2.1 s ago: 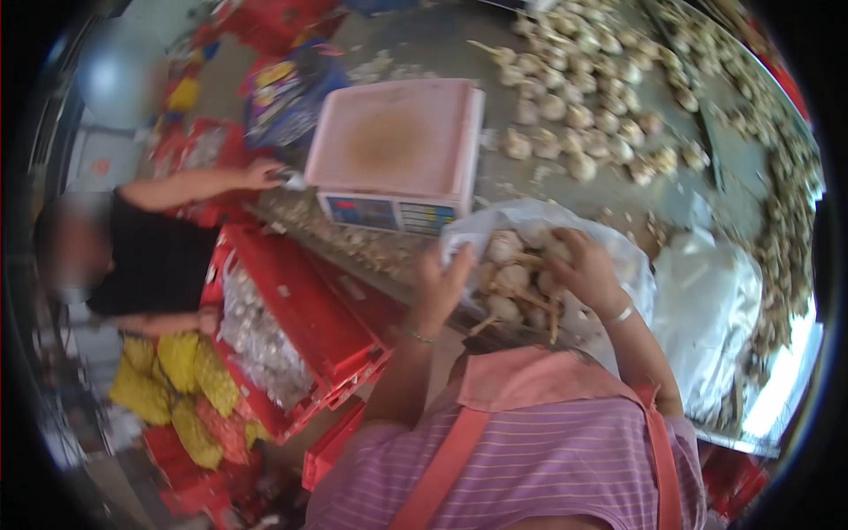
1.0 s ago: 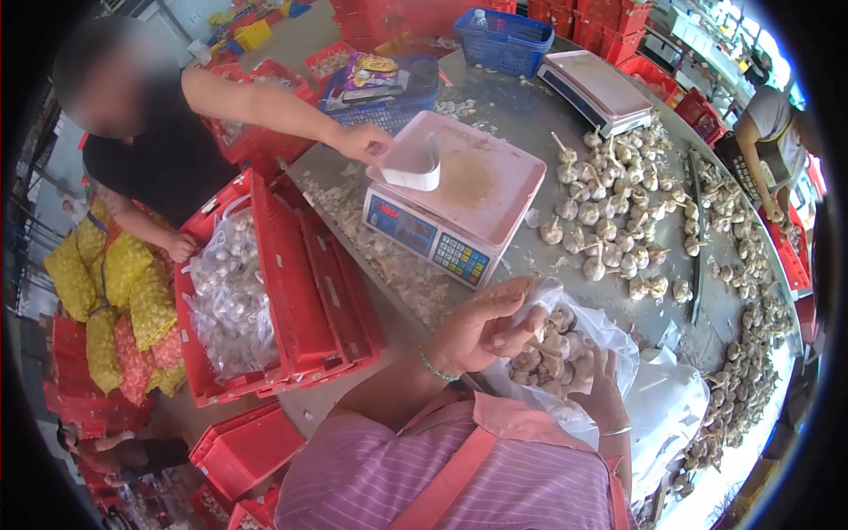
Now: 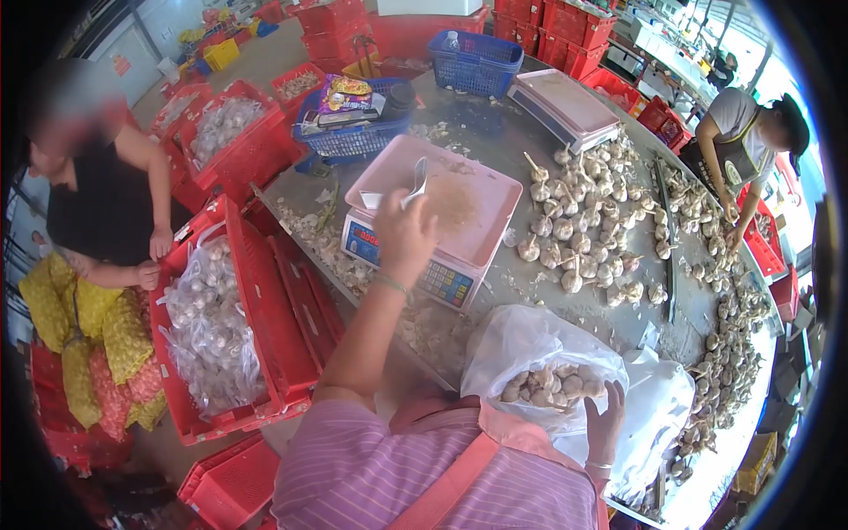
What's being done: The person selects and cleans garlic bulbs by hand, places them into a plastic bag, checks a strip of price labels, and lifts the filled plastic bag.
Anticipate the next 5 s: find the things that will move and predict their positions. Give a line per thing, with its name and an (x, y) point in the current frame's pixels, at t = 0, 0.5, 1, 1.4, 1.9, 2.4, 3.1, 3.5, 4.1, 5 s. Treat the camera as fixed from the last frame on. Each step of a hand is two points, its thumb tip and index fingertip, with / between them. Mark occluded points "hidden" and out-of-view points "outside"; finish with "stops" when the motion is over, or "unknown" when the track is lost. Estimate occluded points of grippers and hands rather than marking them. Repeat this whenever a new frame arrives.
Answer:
strip of white price labels: (408, 188) (426, 172) (575, 287) (577, 340) (590, 374) (588, 356) (590, 353) (589, 350) (584, 346) (575, 340)
left hand: (433, 220)/(425, 197) (427, 177)/(424, 175) (585, 263)/(588, 257) (611, 329)/(610, 321) (589, 395)/(595, 382) (561, 396)/(565, 392) (554, 403)/(560, 395) (555, 402)/(559, 394) (558, 399)/(562, 391) (566, 394)/(569, 386)
right hand: (590, 403)/(609, 384) (606, 404)/(620, 392) (627, 355)/(651, 336) (629, 355)/(646, 332) (671, 379)/(671, 368) (677, 386)/(675, 379) (680, 384)/(678, 377) (680, 378)/(678, 371) (680, 368)/(678, 360) (672, 354)/(669, 346)

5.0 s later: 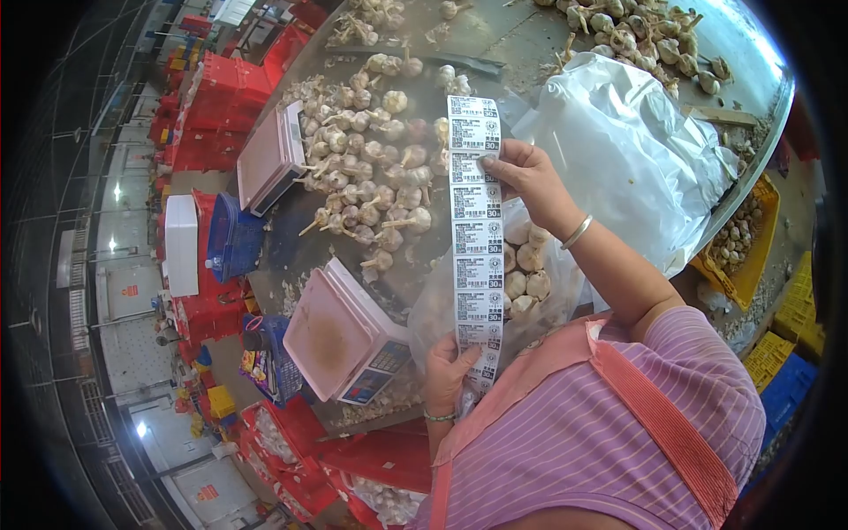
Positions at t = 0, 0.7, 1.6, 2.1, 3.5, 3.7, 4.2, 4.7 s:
translucent plastic bag of garlic: (517, 281) (517, 281) (517, 281) (517, 281) (517, 281) (517, 281) (517, 281) (478, 306)
strip of white price labels: (477, 238) (480, 239) (453, 331) (267, 367) (247, 361) stops
left hand: (480, 346)/(477, 331) (481, 348)/(480, 332) (442, 339)/(455, 319) (266, 385)/(264, 383) (267, 360)/(249, 358) (273, 368)/(252, 367) (402, 411)/(379, 393) (384, 425)/(395, 415)
right hand: (485, 162)/(475, 160) (489, 162)/(480, 159) (457, 312)/(435, 320) (478, 261)/(464, 256) outside outside (483, 169)/(465, 145) (432, 168)/(432, 159)

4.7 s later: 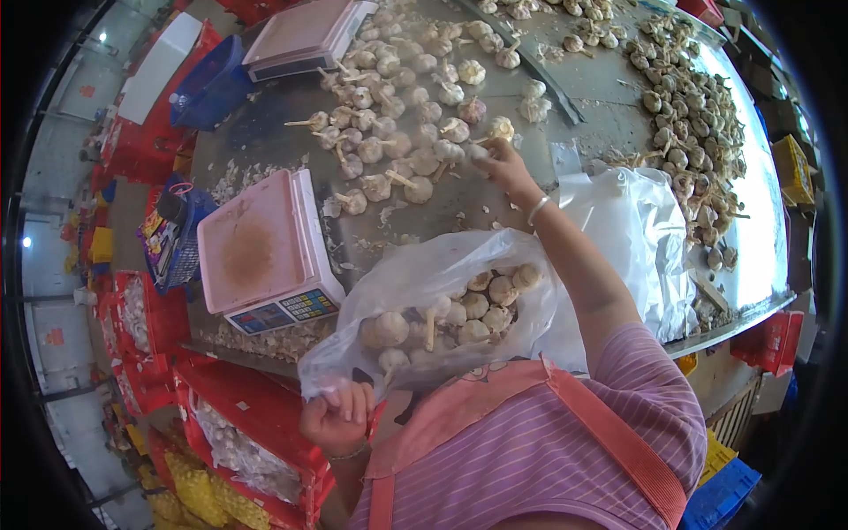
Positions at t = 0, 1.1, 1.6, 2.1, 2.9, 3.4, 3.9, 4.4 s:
translucent plastic bag of garlic: (444, 311) (440, 298) (446, 294) (447, 298) (428, 305) (445, 308) (460, 300) (427, 307)
handful of garlic bulbs: (493, 140) (497, 138) (486, 141) (468, 146) (479, 281) (471, 286) (725, 398) (550, 322)
left hand: (314, 403)/(334, 399) (255, 357)/(291, 298) (265, 335)/(305, 282) (267, 343)/(306, 293) (274, 378)/(315, 321) (280, 397)/(332, 357) (339, 367)/(394, 337) (272, 401)/(308, 335)
right hand: (478, 158)/(480, 148) (493, 141)/(493, 115) (473, 138)/(470, 121) (466, 154)/(454, 127) (499, 255)/(439, 255) (472, 309)/(450, 288) (740, 417)/(741, 407) (540, 364)/(545, 296)

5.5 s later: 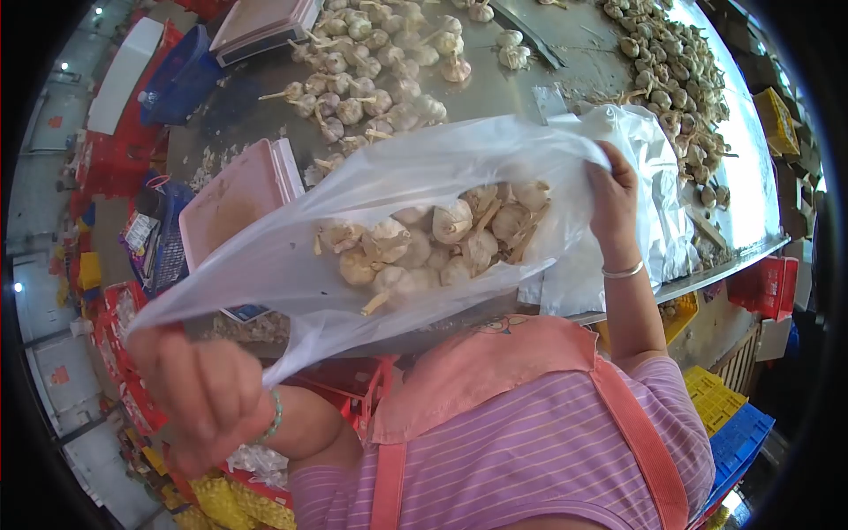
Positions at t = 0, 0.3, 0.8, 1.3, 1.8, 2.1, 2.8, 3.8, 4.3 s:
translucent plastic bag of garlic: (424, 232) (422, 204) (405, 206) (420, 220) (385, 358) (408, 342) (469, 298) (98, 367) (130, 317)
left hand: (193, 476)/(139, 317) (258, 335)/(262, 230) (267, 321)/(292, 220) (282, 311)/(314, 233) (379, 377)/(380, 360) unknown
right hand: (588, 157)/(582, 143) (565, 159)/(560, 143) (482, 151)/(469, 122) (540, 187)/(525, 144) (502, 188)/(488, 162) unknown

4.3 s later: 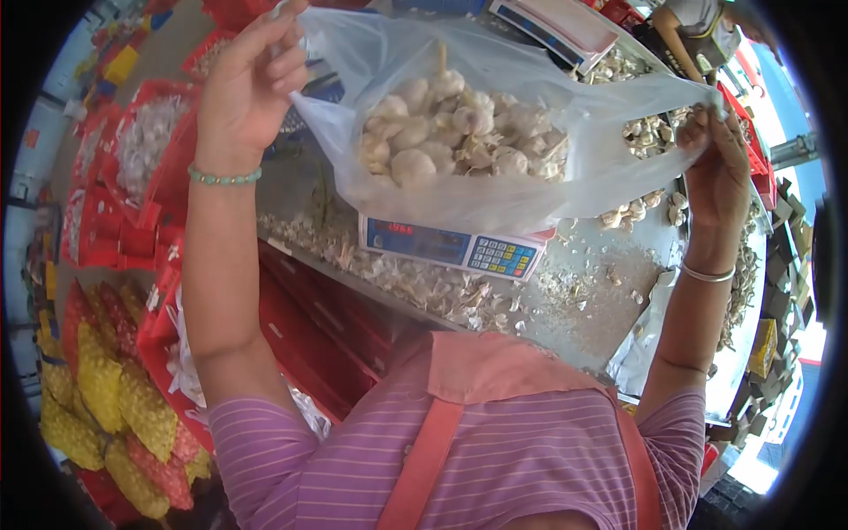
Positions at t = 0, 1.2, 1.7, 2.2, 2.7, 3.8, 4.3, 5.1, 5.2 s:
translucent plastic bag of garlic: (464, 139) (525, 142) (786, 412) (768, 386) (700, 332) (692, 302) (701, 316) (710, 370) (712, 365)
left hand: (276, 19)/(304, 9) (386, 15)/(402, 17) unknown
right hand: (721, 120)/(709, 100) (709, 147)/(688, 125) unknown

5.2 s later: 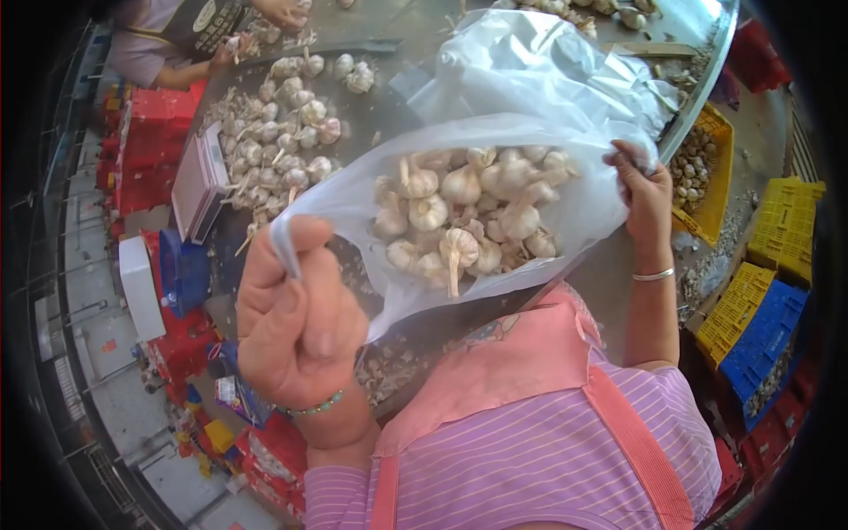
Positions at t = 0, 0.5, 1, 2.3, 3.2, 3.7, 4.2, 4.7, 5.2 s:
translucent plastic bag of garlic: (477, 212) (447, 208) (428, 218) (376, 280) (442, 241) (432, 236) (431, 235) (421, 257) (269, 342)
white garlic bulb: hidden hidden hidden hidden (441, 263) (430, 281) (441, 284) (409, 267) (261, 344)
left hand: (282, 285)/(323, 207) (253, 311)/(279, 235) (227, 350)/(240, 268) (290, 422)/(302, 412) (454, 273)/(427, 254) (452, 292)/(427, 271) (453, 291)/(430, 270) (323, 312)/(321, 311) (197, 424)/(209, 415)
right hand: (618, 154)/(613, 143) (613, 141)/(608, 128) (630, 134)/(617, 121) (675, 149)/(670, 107) (541, 175)/(538, 111) (452, 281)/(450, 234) (448, 293)/(435, 260) (535, 168)/(537, 120) (684, 117)/(667, 48)

